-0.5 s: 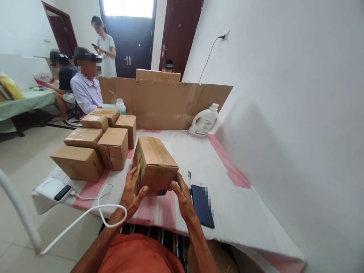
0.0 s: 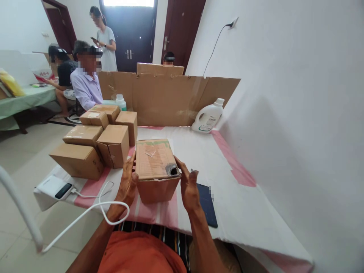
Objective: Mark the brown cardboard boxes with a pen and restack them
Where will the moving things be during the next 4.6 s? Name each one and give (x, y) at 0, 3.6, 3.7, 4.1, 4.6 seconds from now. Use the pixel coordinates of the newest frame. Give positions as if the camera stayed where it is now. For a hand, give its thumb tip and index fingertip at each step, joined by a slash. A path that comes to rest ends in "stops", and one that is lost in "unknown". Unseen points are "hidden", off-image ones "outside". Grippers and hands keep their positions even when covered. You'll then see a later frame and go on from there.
brown cardboard box with green print: (156, 169) hidden (160, 247) (160, 246) (158, 251)
clear pen with black grip: (194, 181) (194, 181) (194, 179) (204, 165) (189, 227)
right hand: (192, 169)/(173, 155) (198, 185)/(198, 185) (193, 180)/(195, 179) (200, 157)/(201, 166) (200, 226)/(193, 219)

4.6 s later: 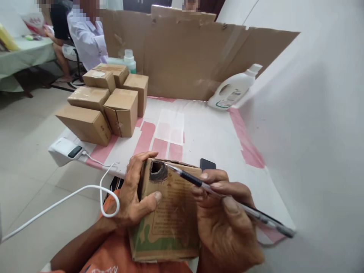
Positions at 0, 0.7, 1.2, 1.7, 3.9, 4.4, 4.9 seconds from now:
brown cardboard box with green print: (168, 211) (164, 211) (167, 213) (163, 207) (158, 206) (159, 191) (161, 166)
clear pen with black grip: (227, 199) (227, 203) (236, 212) (229, 145) hidden (187, 148) (187, 148)
black smartphone: (208, 166) (208, 166) (208, 166) (208, 166) (224, 195) (213, 173) (212, 174)
left hand: (161, 193)/(155, 155) (165, 200)/(158, 156) (161, 196)/(155, 155) (152, 188)/(150, 153) (144, 185)/(142, 150) (142, 165)/(143, 142) (147, 141)/(151, 130)
right hand: (223, 196)/(217, 188) (204, 186)/(201, 181) (202, 189)/(197, 186) (211, 147)/(208, 153) (244, 189)/(194, 182) (220, 166)/(216, 176) (190, 185)/(200, 168)

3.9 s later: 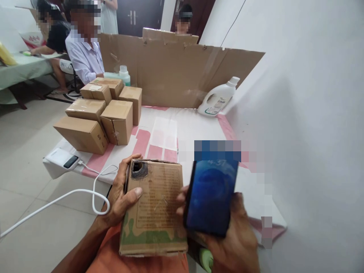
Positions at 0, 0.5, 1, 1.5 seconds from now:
brown cardboard box with green print: (155, 206) (155, 193) (156, 170) (157, 163)
black smartphone: (212, 191) (207, 176) stops
left hand: (140, 187)/(139, 156) (139, 169)/(139, 148) (143, 147)/(146, 137) (138, 155)/(142, 155)
right hand: (228, 186)/(187, 183) (212, 168)/(210, 179) (185, 188)/(194, 172) (164, 185)/(164, 170)

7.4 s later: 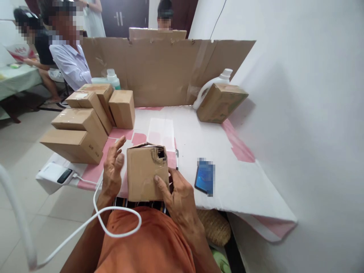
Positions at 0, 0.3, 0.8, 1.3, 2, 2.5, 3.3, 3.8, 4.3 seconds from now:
clear pen with black grip: (177, 159) (177, 159) (177, 159) (177, 159) (202, 163) (201, 171) (193, 176) (202, 179) (184, 162)
left hand: (124, 153)/(126, 138) (147, 161)/(141, 150) (146, 162)/(141, 152) (152, 159)/(148, 149) (156, 159)/(150, 149) (159, 164)/(149, 148) (159, 166)/(149, 150) (157, 165)/(148, 150) (156, 162)/(146, 147)
right hand: (157, 175)/(160, 170) (156, 176)/(159, 173) (155, 166)/(156, 155) (182, 162)/(183, 165) (201, 158)/(198, 163) (194, 167)/(187, 159) (171, 164)/(168, 162) (175, 169)/(172, 170) (180, 168)/(182, 172)

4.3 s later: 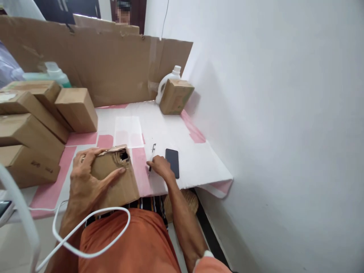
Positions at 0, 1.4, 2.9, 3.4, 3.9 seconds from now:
brown cardboard box with taped seam: (115, 178) (113, 173) (112, 156) (114, 154) (118, 156)
black smartphone: (173, 163) (146, 175) (162, 153) (170, 158) (171, 158)
left hand: (120, 165)/(107, 151) (117, 169)/(108, 154) (118, 144)/(105, 135) (109, 130)/(106, 129) (99, 151)/(108, 152)
right hand: (150, 162)/(152, 165) (161, 173)/(136, 176) (169, 144)/(160, 155) (170, 152)/(173, 160) (123, 177)/(126, 166)

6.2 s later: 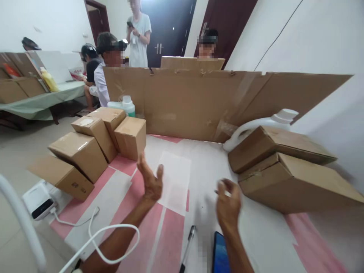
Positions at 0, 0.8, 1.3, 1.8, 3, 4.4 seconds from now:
small plain brown cardboard box: (131, 136) (137, 153) (136, 221) (128, 243) outside outside
left hand: (159, 163)/(143, 152) (124, 159)/(122, 156) unknown
right hand: (221, 183)/(223, 180) (152, 151)/(150, 155) (159, 231)/(155, 234) outside/(147, 253) outside outside

